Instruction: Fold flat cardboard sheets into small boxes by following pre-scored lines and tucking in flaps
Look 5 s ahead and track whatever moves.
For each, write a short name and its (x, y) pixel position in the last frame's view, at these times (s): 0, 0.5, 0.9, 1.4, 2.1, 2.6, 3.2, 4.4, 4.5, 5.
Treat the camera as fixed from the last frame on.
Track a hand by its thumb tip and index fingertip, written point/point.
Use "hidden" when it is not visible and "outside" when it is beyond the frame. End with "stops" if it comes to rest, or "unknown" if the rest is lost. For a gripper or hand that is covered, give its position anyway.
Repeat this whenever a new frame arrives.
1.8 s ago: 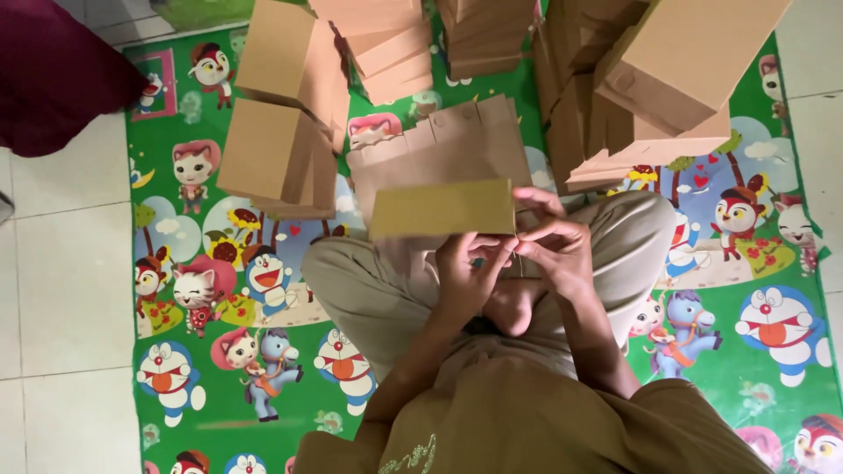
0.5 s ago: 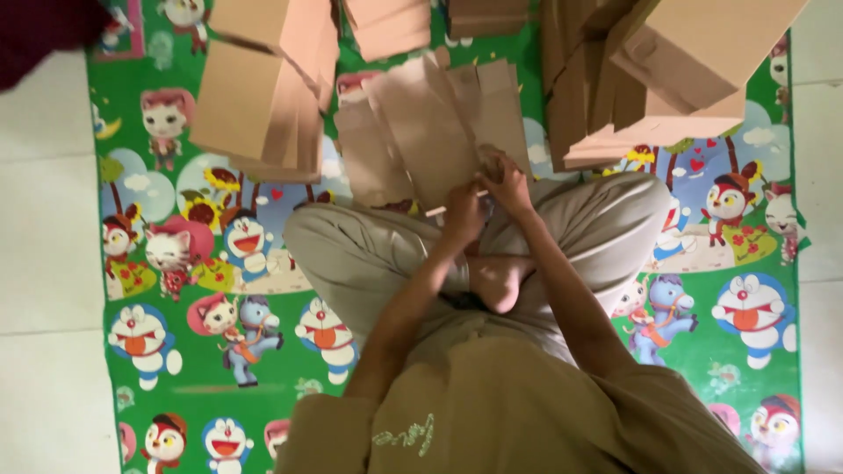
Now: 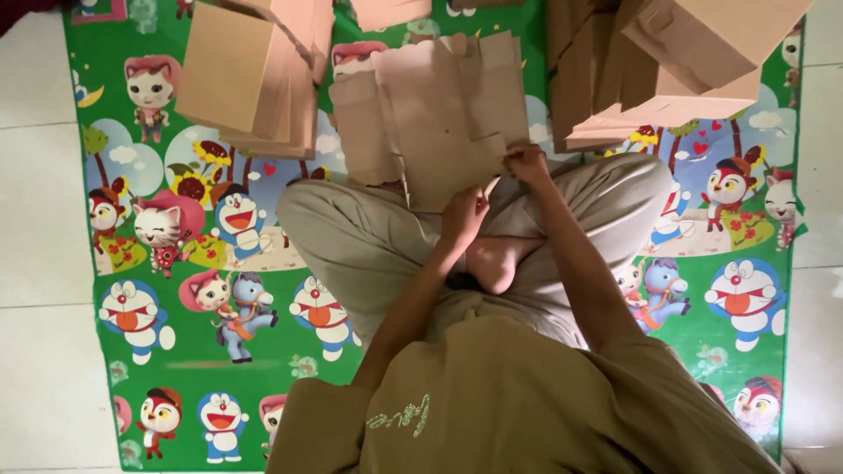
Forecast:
cardboard sheet folded into a box: (439, 129) (441, 131) (440, 123) (447, 123) (459, 124) (462, 158) (459, 169) (443, 156) (449, 160) (458, 162)
left hand: (486, 200)/(480, 205) (485, 190)/(473, 189) (487, 199)/(472, 186) (493, 196)/(488, 195) (482, 121)/(484, 118) (493, 187)/(497, 175) (499, 189)/(498, 188) (479, 187)/(480, 177) (478, 181)/(478, 178) (427, 189)/(430, 168)
right hand: (505, 162)/(504, 159) (491, 188)/(495, 187) (487, 193)/(487, 191) (483, 189)/(488, 180) (506, 167)/(508, 157) (512, 172)/(508, 168) (501, 190)/(498, 188) (481, 179)/(482, 174) (482, 179)/(484, 170) (484, 137)/(491, 89)

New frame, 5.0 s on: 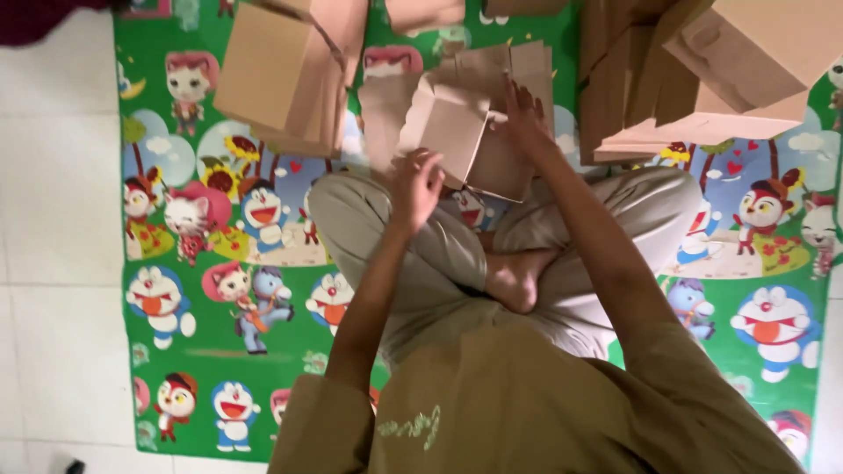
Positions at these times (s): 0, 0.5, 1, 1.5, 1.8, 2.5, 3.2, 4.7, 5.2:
cardboard sheet folded into a box: (468, 142) (457, 136) (456, 135) (465, 129) (458, 137) (469, 138) (466, 137) (478, 141) (468, 120)
left hand: (435, 168)/(438, 146) (456, 181)/(456, 178) (463, 178)/(462, 178) (459, 170)/(460, 169) (457, 172)/(455, 171) (489, 173)/(488, 169) (482, 176)/(487, 172) (474, 178)/(476, 186) (482, 162)/(476, 161)
right hand: (494, 118)/(504, 68) (466, 186)/(484, 190) (490, 170)/(506, 173) (504, 169)/(510, 177) (499, 178)/(505, 184) (488, 180)/(488, 182) (484, 182)/(484, 182) (503, 197)/(505, 184) (498, 95)/(501, 67)

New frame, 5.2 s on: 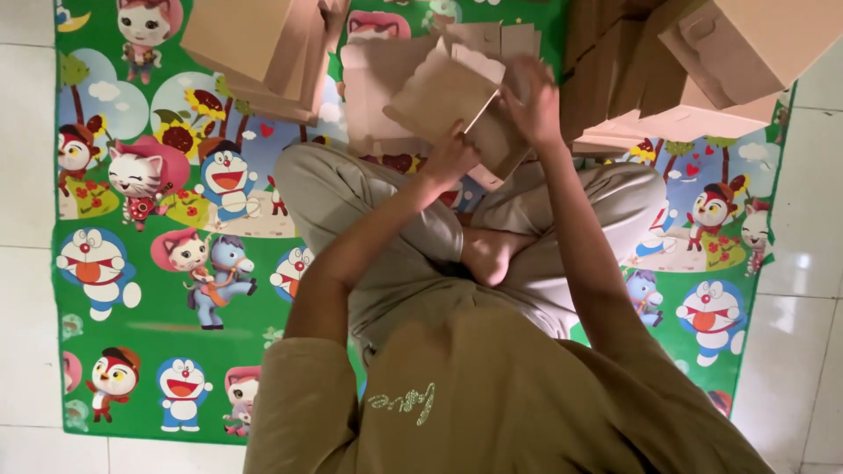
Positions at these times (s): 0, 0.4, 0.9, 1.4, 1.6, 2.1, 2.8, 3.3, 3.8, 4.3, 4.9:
cardboard sheet folded into a box: (468, 115) (471, 122) (476, 161) (462, 162) (461, 163) (459, 170) (452, 171) (446, 164) (453, 158) (461, 134) (457, 134)
left hand: (474, 160)/(468, 157) (441, 145)/(438, 135) (482, 103)/(475, 100) (484, 145)/(480, 139) (477, 146)/(475, 142) (471, 152)/(463, 144) (479, 160)/(470, 153) (476, 158)/(472, 153) (479, 141)/(467, 150) (417, 150)/(396, 119) (413, 176)/(396, 158)
right hand: (502, 94)/(510, 66) (520, 76)/(517, 69) (501, 128)/(502, 127) (491, 132)/(494, 129) (486, 139)/(488, 136) (478, 153)/(486, 150) (487, 155)/(490, 148) (482, 159)/(485, 151) (463, 170)/(491, 135) (512, 107)/(512, 83) (458, 168)/(457, 187)

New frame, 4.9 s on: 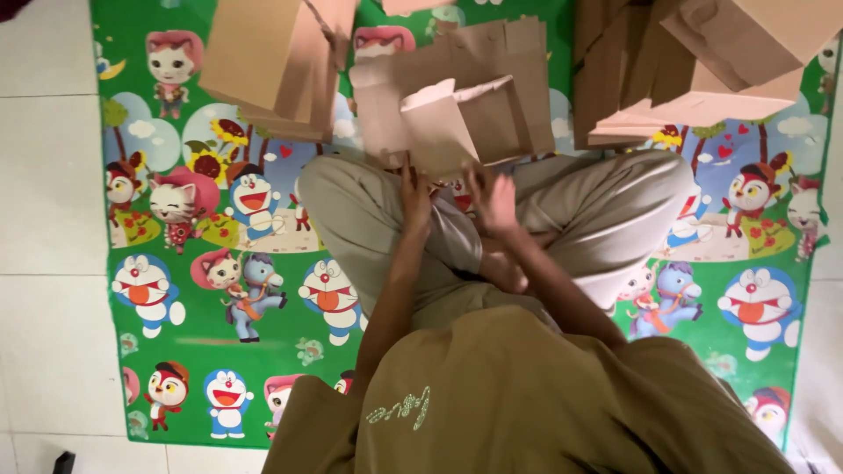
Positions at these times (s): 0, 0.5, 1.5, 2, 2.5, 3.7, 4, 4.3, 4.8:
left hand: (422, 172)/(405, 155) (445, 187)/(424, 160) (455, 193)/(451, 190) (449, 189)/(443, 190) (455, 193)/(451, 191) (471, 203)/(470, 185) (475, 200)/(464, 197) (469, 194)/(458, 199) (459, 190)/(452, 188)
right hand: (464, 161)/(466, 180) (445, 191)/(450, 196) (454, 204)/(457, 208) (452, 198)/(459, 207) (463, 197)/(461, 198) (466, 197)/(469, 193) (470, 195)/(474, 196) (478, 191)/(482, 186) (512, 172)/(513, 155)

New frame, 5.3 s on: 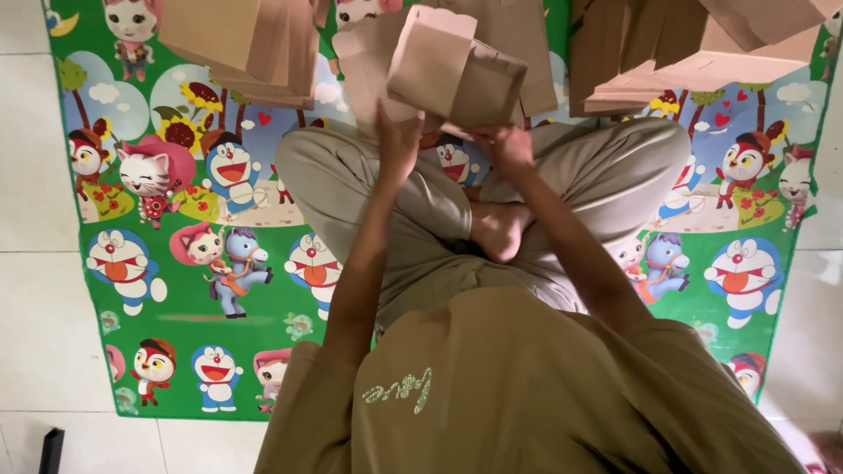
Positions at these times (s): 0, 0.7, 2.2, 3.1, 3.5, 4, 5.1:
cardboard sheet folded into a box: (454, 74) (463, 98) (465, 95) (469, 125) (470, 123) (473, 134) (466, 127)
left hand: (426, 120)/(384, 96) (430, 136)/(430, 105) (416, 103)/(410, 67) (447, 138)/(421, 121) (442, 134)/(424, 136) (445, 143)/(432, 142) (458, 159)/(414, 135)
right hand: (479, 134)/(479, 129) (508, 105)/(508, 76) (523, 84)/(520, 57) (499, 125)/(509, 113) (508, 123)/(518, 104) (508, 139)/(517, 115) (520, 147)/(526, 104)

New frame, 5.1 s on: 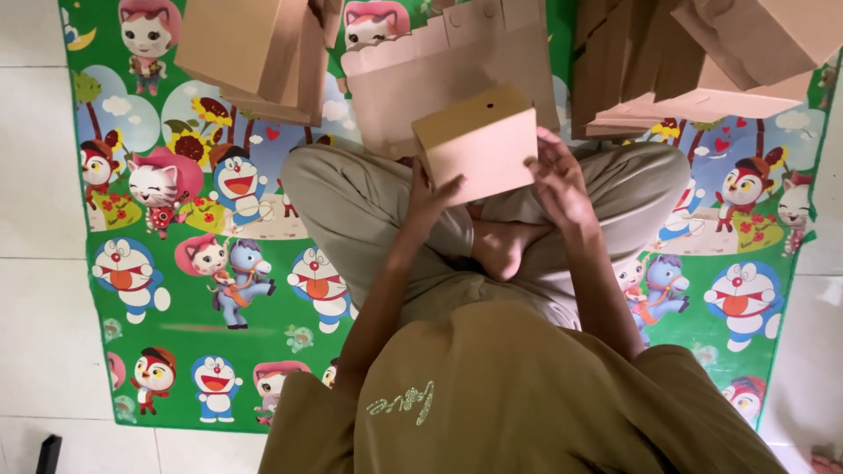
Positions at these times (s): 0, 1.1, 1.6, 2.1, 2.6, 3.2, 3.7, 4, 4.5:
cardboard sheet folded into a box: (478, 146) (428, 187) (431, 205) (437, 178) (449, 160) (343, 72) (210, 30) stops
left hand: (470, 177)/(425, 152) (428, 237)/(404, 188) (423, 225)/(406, 181) (418, 220)/(407, 180) (424, 202)/(410, 175) (307, 108)/(260, 95) (173, 20)/(153, 32) (301, 111)/(255, 112) (449, 175)/(440, 134)
right hand: (531, 168)/(538, 127) (514, 244)/(533, 180) (504, 289)/(539, 196) (510, 239)/(523, 190) (517, 209)/(525, 156) (487, 168)/(504, 102) (538, 126)/(552, 102) (524, 129)/(547, 109) (533, 123)/(542, 109)

